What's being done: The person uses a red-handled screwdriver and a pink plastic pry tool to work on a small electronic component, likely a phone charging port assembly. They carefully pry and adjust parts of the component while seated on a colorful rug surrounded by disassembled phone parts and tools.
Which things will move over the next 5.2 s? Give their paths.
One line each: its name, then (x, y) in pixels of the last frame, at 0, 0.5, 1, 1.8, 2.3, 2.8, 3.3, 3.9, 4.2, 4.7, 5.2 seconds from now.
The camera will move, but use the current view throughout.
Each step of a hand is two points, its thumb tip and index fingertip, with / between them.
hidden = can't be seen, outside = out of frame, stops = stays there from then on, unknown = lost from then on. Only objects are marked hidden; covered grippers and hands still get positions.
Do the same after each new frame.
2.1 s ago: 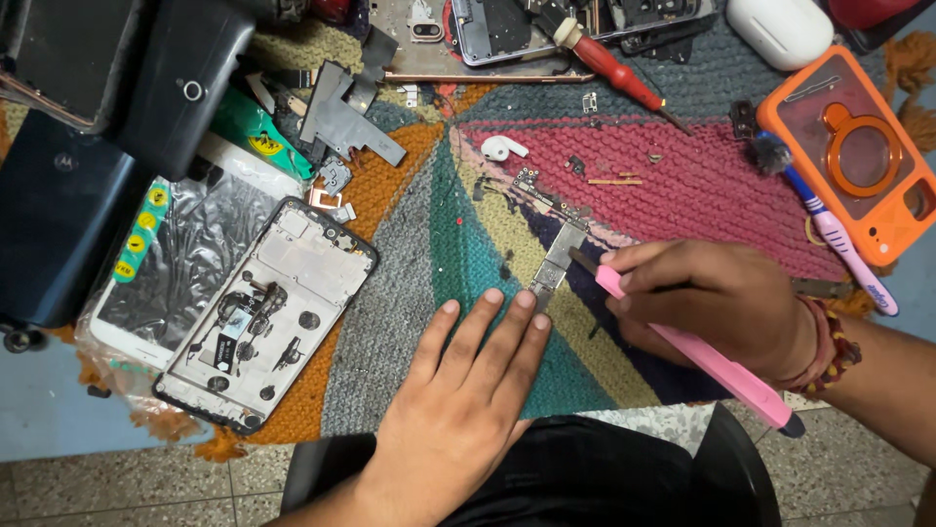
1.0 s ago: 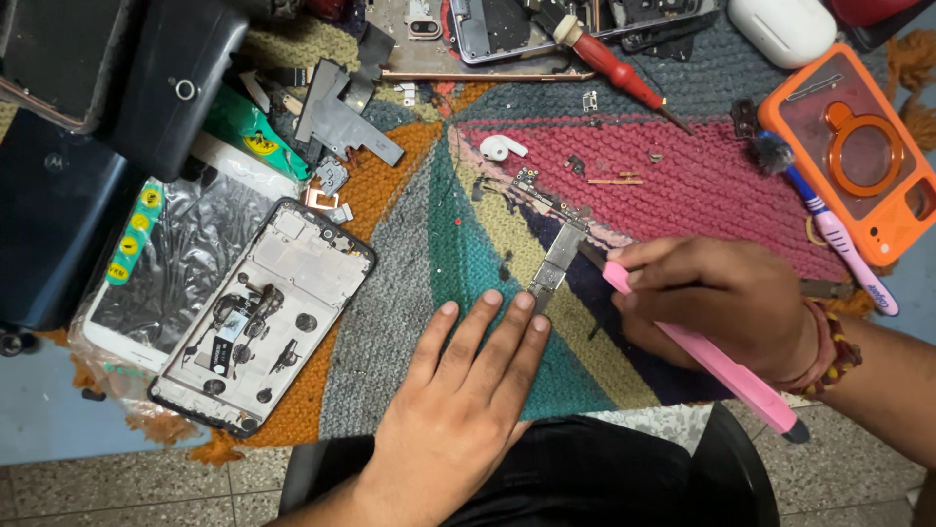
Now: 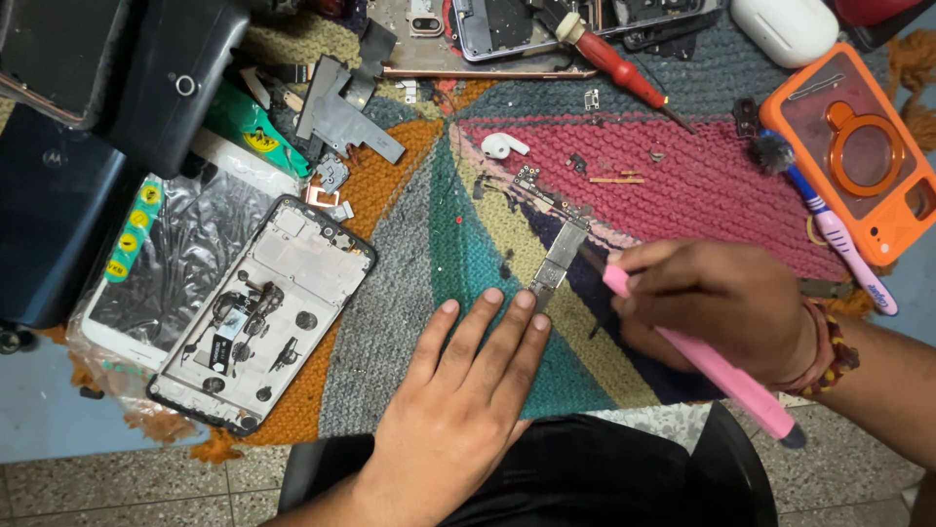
pink utility knife: (702, 356) (697, 348) (697, 349) (691, 350) (691, 347) (695, 349) (689, 367) (687, 354) (699, 347) (712, 315) (646, 305)
L-shaped phone circuit board: (562, 249) (561, 249) (561, 249) (562, 248) (561, 249) (562, 251) (564, 251) (565, 249) (563, 249) (564, 249) (562, 268)
left hand: (523, 422)/(541, 321) (524, 422)/(540, 321) (524, 424)/(541, 321) (524, 423)/(542, 320) (525, 423)/(542, 321) (525, 423)/(538, 322) (522, 420)/(539, 320) (524, 423)/(539, 322) (527, 424)/(538, 323) (578, 433)/(543, 330) (578, 428)/(529, 320)
right hand: (628, 316)/(638, 300) (621, 315)/(635, 308) (620, 324)/(630, 312) (615, 313)/(632, 309) (613, 309)/(631, 307) (611, 311)/(630, 306) (615, 341)/(626, 328) (613, 325)/(628, 311) (612, 312)/(626, 301) (621, 305)/(626, 267) (610, 294)/(583, 273)

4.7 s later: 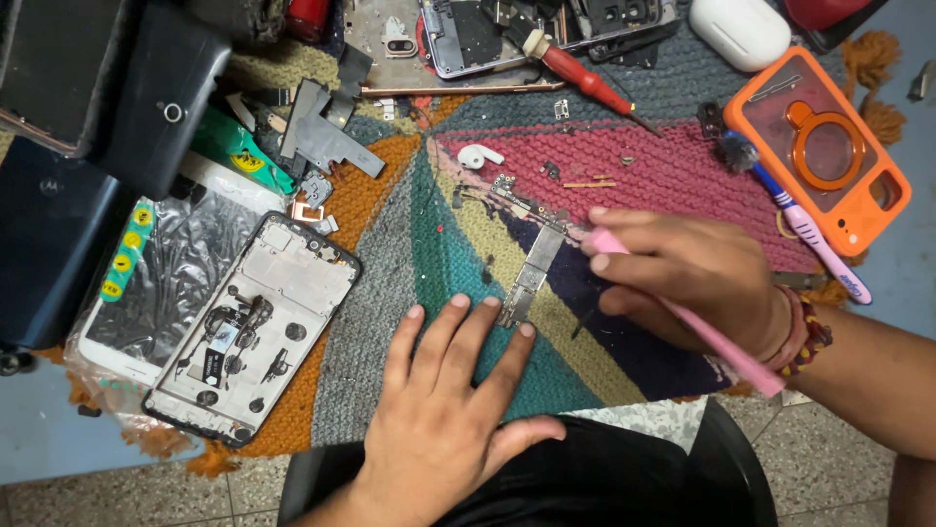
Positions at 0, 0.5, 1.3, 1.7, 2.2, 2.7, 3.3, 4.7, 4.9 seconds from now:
pink utility knife: (682, 310) (622, 304) (636, 306) (730, 297) (710, 256) (703, 257) (704, 265) stops
L-shaped phone circuit board: (541, 253) (540, 272) (541, 283) (530, 300) stops
left hand: (562, 432)/(523, 333) (562, 428)/(510, 324) (564, 426)/(516, 327) (561, 424)/(498, 314) (556, 423)/(497, 315) (555, 422)/(495, 314) (555, 419)/(495, 315) stops
right hand: (598, 305)/(598, 268) (588, 295)/(560, 276) (575, 312)/(572, 281) (682, 320)/(607, 282) (619, 301)/(618, 277) (613, 301)/(608, 282) (619, 311)/(615, 295) stops

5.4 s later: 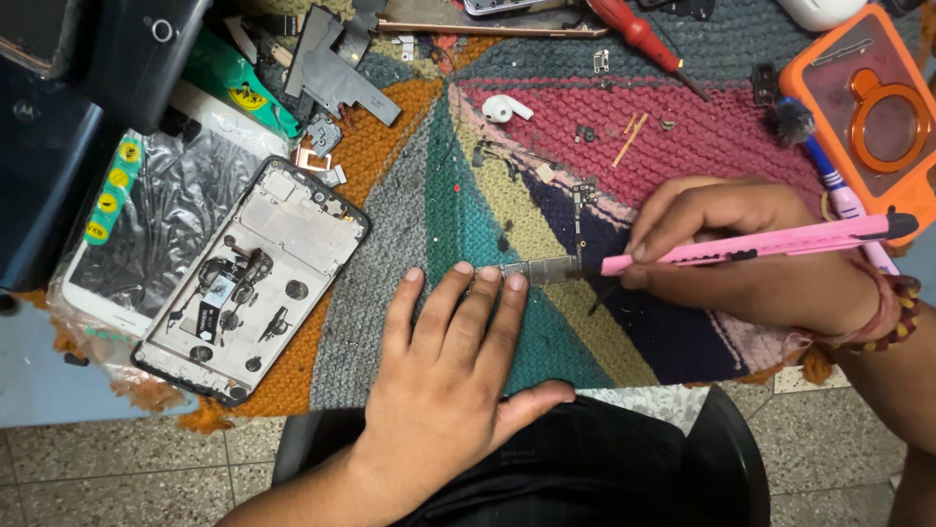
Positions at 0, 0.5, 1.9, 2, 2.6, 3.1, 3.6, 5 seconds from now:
pink utility knife: (749, 246) (751, 242) (724, 247) stops
right hand: (642, 284)/(646, 266) (641, 283)/(642, 263) (627, 285)/(622, 253) stops

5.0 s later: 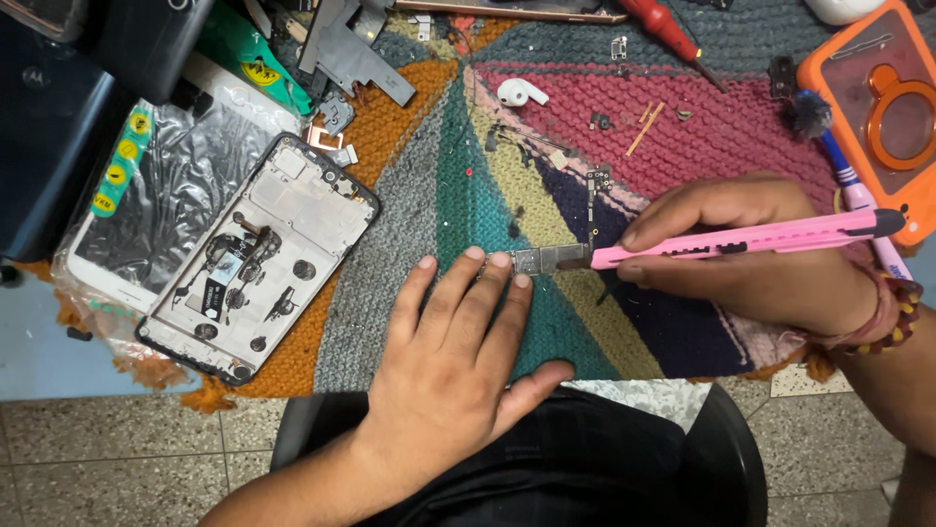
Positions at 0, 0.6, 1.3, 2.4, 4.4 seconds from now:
pink utility knife: (739, 240) (741, 242) (700, 328) (680, 348) (668, 337)
L-shaped phone circuit board: (565, 258) (564, 259) (568, 259) (544, 236) (540, 235)
left hand: (563, 369)/(519, 281) (559, 372)/(520, 281) (557, 370)/(522, 286) (521, 364)/(534, 334) (528, 358)/(531, 338)
right hand: (640, 278)/(635, 246) (641, 277)/(639, 237) (618, 318)/(614, 297) (614, 333)/(601, 314) (601, 322)/(588, 302)

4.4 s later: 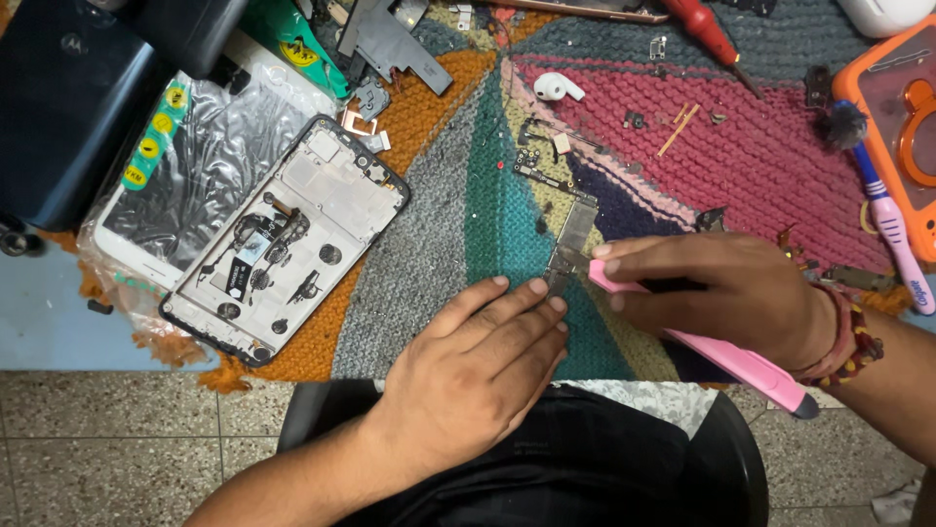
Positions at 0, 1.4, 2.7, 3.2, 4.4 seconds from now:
pink utility knife: (698, 340) (693, 323) (686, 331) (780, 355) (725, 352)
left hand: (556, 354)/(560, 334) (558, 356)/(559, 335) (556, 361)/(562, 339) (556, 347)/(559, 309) (553, 346)/(557, 298)
right hand: (629, 321)/(617, 301) (629, 300)/(624, 281) (637, 274)/(597, 258) (685, 334)/(690, 297) (652, 336)/(644, 311)

